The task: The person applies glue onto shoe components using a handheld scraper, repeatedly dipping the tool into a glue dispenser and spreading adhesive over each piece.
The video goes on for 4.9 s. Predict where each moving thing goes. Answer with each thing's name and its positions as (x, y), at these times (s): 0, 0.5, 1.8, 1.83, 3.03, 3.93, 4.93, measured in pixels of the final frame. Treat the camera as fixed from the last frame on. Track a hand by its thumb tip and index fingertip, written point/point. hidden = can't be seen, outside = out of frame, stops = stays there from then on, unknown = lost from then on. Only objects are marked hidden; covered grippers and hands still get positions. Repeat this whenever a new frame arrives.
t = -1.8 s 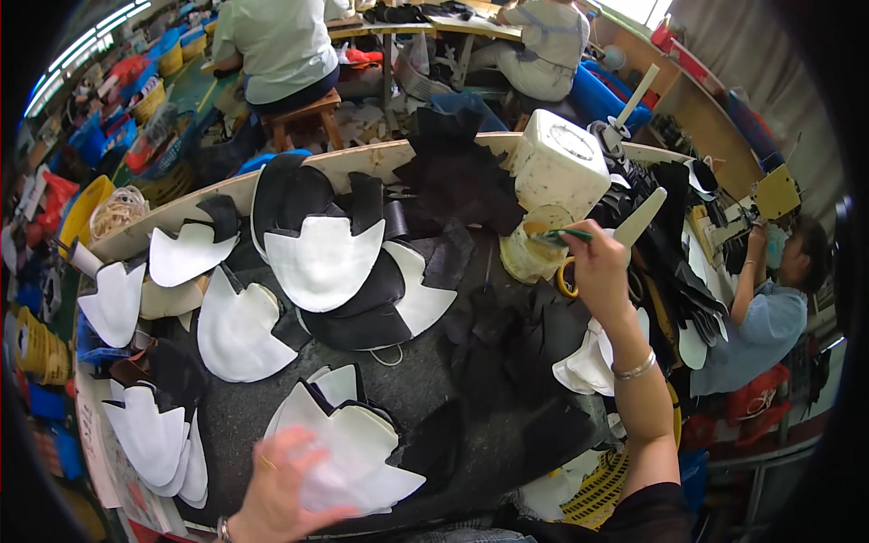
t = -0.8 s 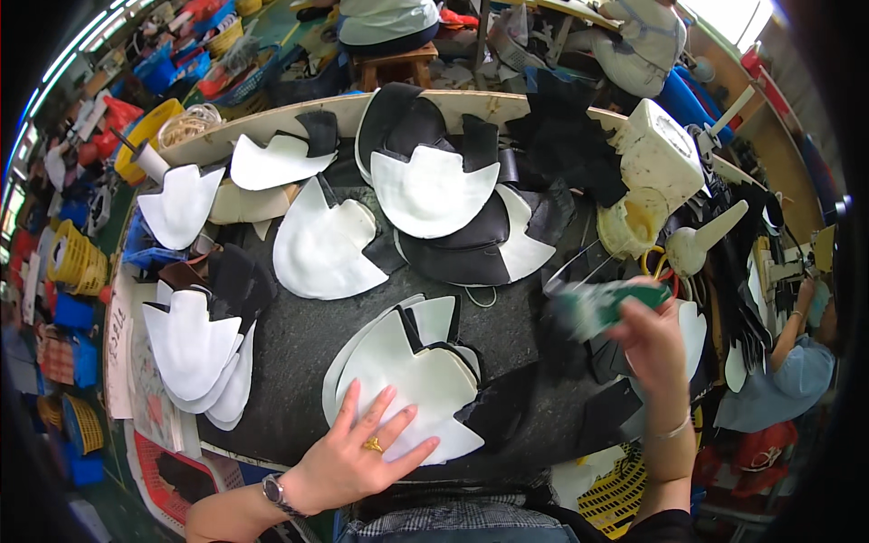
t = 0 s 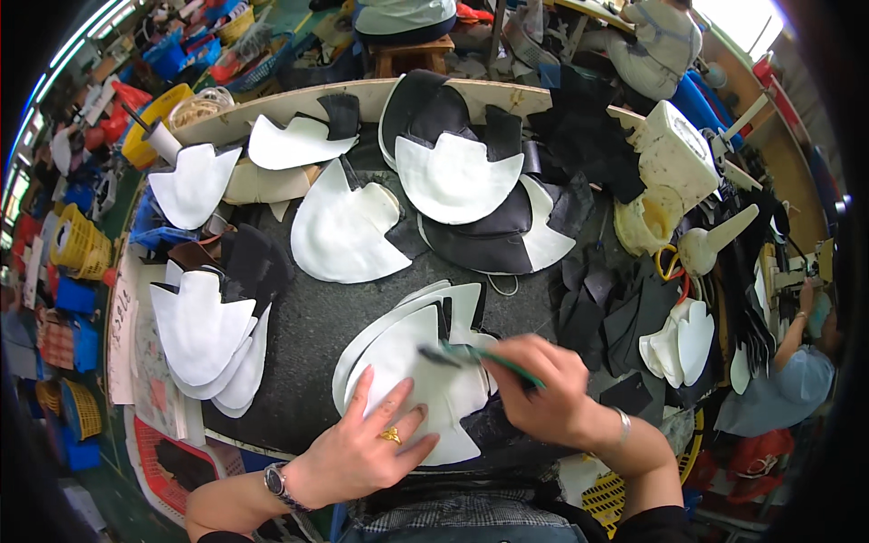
green glue brush: (478, 357) (487, 427) (693, 222) (683, 223) (492, 429) (543, 410) (697, 218)
black and white shoe upper: (418, 383) (418, 383) (401, 295) (377, 244) (321, 170) stops
black and white shoe upper: (462, 307) (462, 307) (462, 307) (462, 307) (462, 307) (462, 307) (275, 96)
left hand: (410, 456)/(428, 438) (402, 454)/(420, 439) (307, 332)/(337, 301) (286, 284)/(298, 250) (386, 431)/(415, 417) (389, 431)/(408, 421) (226, 115)/(225, 108)
right hand: (492, 365)/(491, 351) (544, 450)/(521, 443) (688, 225)/(689, 224) (683, 221)/(685, 220) (507, 437)/(497, 424) (590, 426)/(569, 420) (706, 215)/(710, 213)

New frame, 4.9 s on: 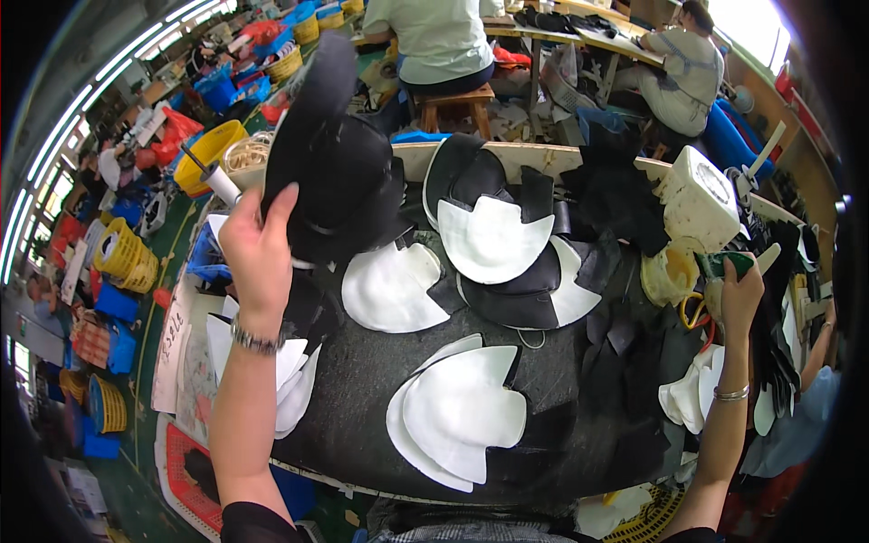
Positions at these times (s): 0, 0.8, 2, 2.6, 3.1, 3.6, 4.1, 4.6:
green glue brush: (722, 263) (707, 289) (476, 353) (498, 450) (543, 460) (613, 405) (721, 288) (692, 269)
black and white shoe upper: (333, 170) (334, 218) stops
black and white shoe upper: (462, 410) (462, 410) (462, 410) (462, 410) (462, 410) (462, 410) (368, 277) (354, 247)
left hand: (290, 183)/(289, 174) (422, 478)/(443, 446) (429, 449)/(445, 432) (422, 452)/(425, 447) (423, 455)/(425, 446) (423, 453)/(421, 447) (338, 303)/(325, 276) (403, 483)/(440, 427)
right hand: (731, 259)/(735, 256) (717, 281)/(714, 283) (481, 360)/(480, 350) (561, 466)/(529, 459) (583, 472)/(579, 461) (606, 414)/(611, 398) (729, 290)/(728, 298) (691, 265)/(694, 262)

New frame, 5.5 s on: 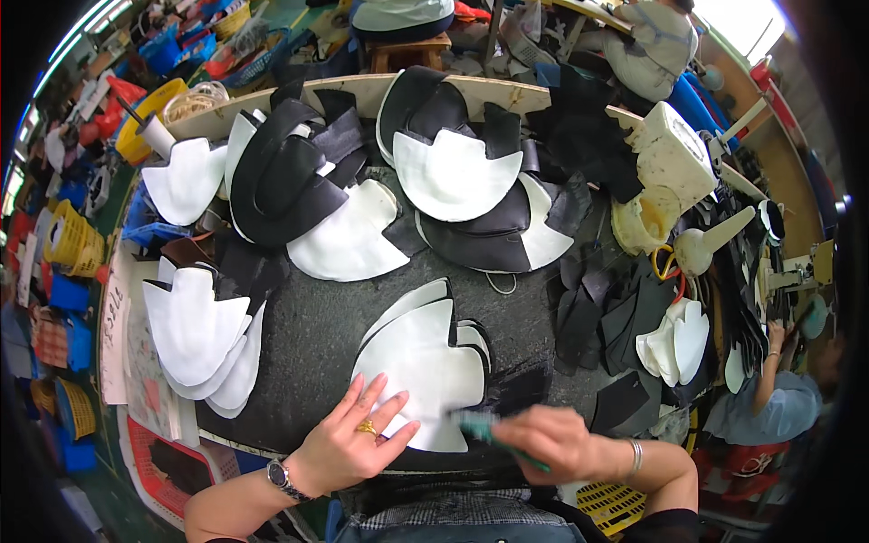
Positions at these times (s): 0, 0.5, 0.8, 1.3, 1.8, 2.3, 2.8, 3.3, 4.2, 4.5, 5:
green glue brush: (494, 434) (491, 291) (520, 409) (559, 419) (688, 239) (682, 256) (493, 348) (498, 342) (474, 398) (531, 389) (555, 374)
black and white shoe upper: (421, 373) (421, 373) (421, 373) (421, 373) (396, 368) (249, 160) (269, 192) stops
left hand: (395, 438)/(409, 423) (378, 436)/(411, 423) (375, 427)/(396, 415) (360, 427)/(399, 416) (317, 402)/(358, 379) (271, 246)/(274, 204) (404, 433)/(422, 381) (401, 435)/(420, 405) (396, 427)/(420, 415) (388, 422)/(413, 412) (384, 420)/(410, 411)
right hand: (518, 447)/(497, 430) (494, 302)/(493, 288) (569, 421)/(543, 415) (592, 424)/(564, 419) (691, 259)/(689, 246) (694, 258)/(692, 256) (499, 356)/(496, 344) (502, 354)/(499, 340) (532, 418)/(497, 406) (588, 407)/(553, 397) (594, 380)/(571, 380)

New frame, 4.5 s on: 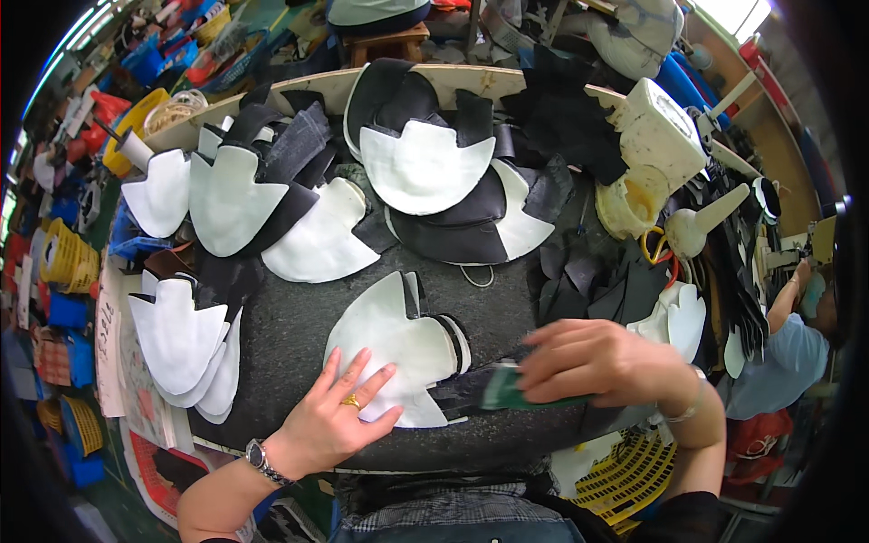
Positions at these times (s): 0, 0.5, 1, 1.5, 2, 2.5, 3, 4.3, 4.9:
green glue brush: (513, 387) (545, 375) (555, 394) (696, 216) (673, 201) (489, 356) (468, 364) (489, 430) (607, 340)
black and white shoe upper: (395, 349) (395, 349) (395, 349) (281, 253) (283, 155) (306, 241) stops
left hand: (373, 422)/(396, 411) (369, 420)/(394, 410) (371, 417)/(392, 408) (219, 279)/(219, 248) (232, 152)/(228, 97) (394, 427)/(413, 391) (385, 410)/(406, 391) (382, 415)/(416, 402) (362, 405)/(406, 393)
right hand: (575, 405)/(536, 396) (582, 375)/(557, 377) (584, 400)/(571, 401) (697, 219)/(702, 207) (676, 199)/(675, 202) (487, 358)/(491, 347) (487, 367)/(480, 354) (494, 442)/(488, 429) (605, 348)/(612, 338)

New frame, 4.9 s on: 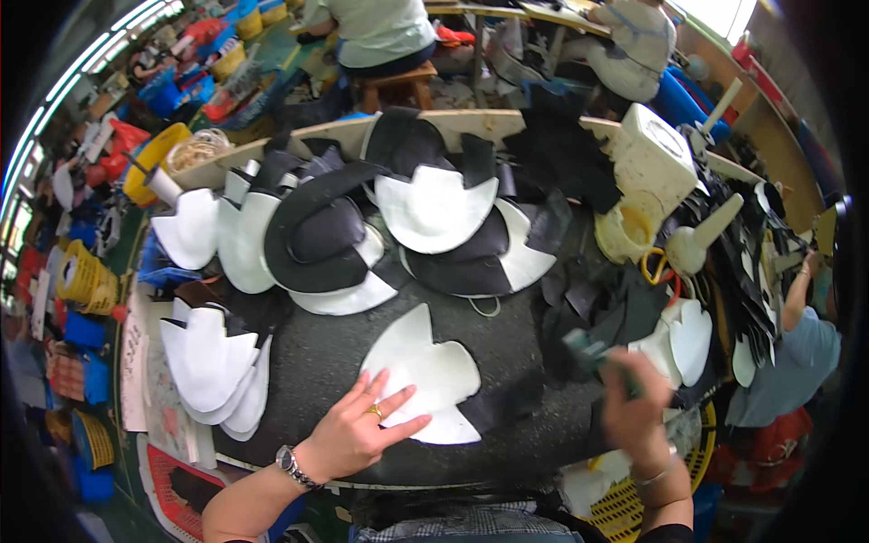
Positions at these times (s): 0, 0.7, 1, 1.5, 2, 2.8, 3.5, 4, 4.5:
green glue brush: (600, 357) (635, 234) (635, 234) hidden hidden hidden (638, 214) (655, 226) (462, 418)
stack of black and white shoe uppers: (224, 372) (224, 372) (230, 376) (250, 408) (355, 477) (426, 412) (397, 404) stops
left hand: (382, 426)/(423, 415) (246, 311)/(177, 257) (189, 366)/(173, 369) (271, 462)/(212, 423) (348, 479)/(294, 424) (429, 462)/(444, 401) (387, 480)/(409, 444) (363, 463)/(387, 458) (378, 469)/(394, 464)
right hand: (607, 368)/(612, 358) (680, 239)/(698, 216) (418, 359)/(407, 344) (288, 434)/(289, 414) (395, 484)/(362, 427) unknown

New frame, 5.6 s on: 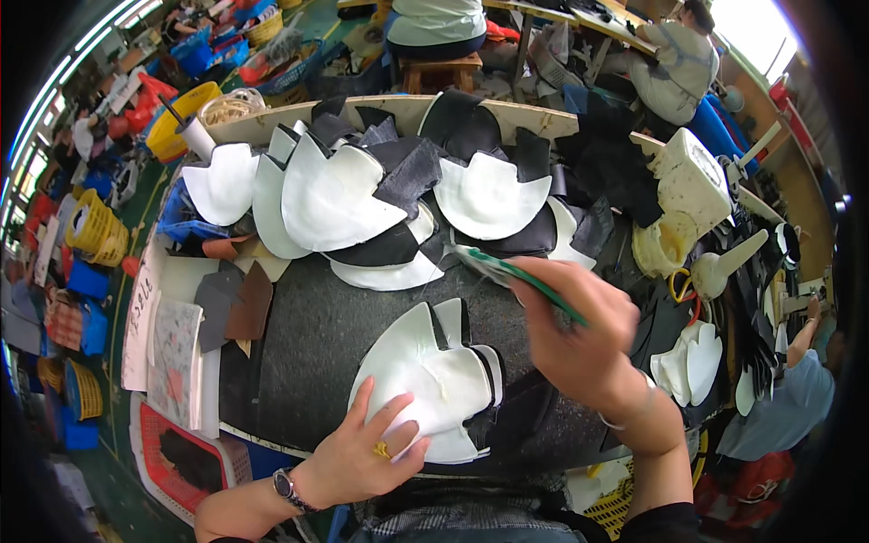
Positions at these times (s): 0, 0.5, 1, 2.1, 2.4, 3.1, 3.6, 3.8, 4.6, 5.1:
green glue brush: (516, 277) (495, 436) (536, 401) (700, 251) (696, 261) (506, 467) (553, 297) (492, 426) (519, 425) (690, 298)
black and white shoe upper: (424, 384) (424, 384) (424, 384) (225, 277) (246, 289) stops
black and white shoe upper: hidden hidden hidden (429, 381) (429, 381) (429, 381) (429, 381) (429, 381) (429, 381) (377, 356)
left hand: (405, 457)/(424, 445) (407, 451)/(415, 442) (405, 447)/(417, 439) (240, 351)/(245, 322) (388, 456)/(428, 424) (411, 446)/(434, 430) (423, 473)/(432, 435) (407, 455)/(426, 434) (397, 448)/(415, 435) (282, 376)/(295, 360)
right hand: (515, 299)/(512, 281) (547, 461)/(520, 453) (598, 418)/(576, 409) (698, 248)/(706, 242) (698, 256)/(699, 255) (529, 469)/(523, 456) (549, 317)/(550, 303) (549, 447)/(527, 441) (582, 428)/(549, 427) (699, 309)/(701, 303)

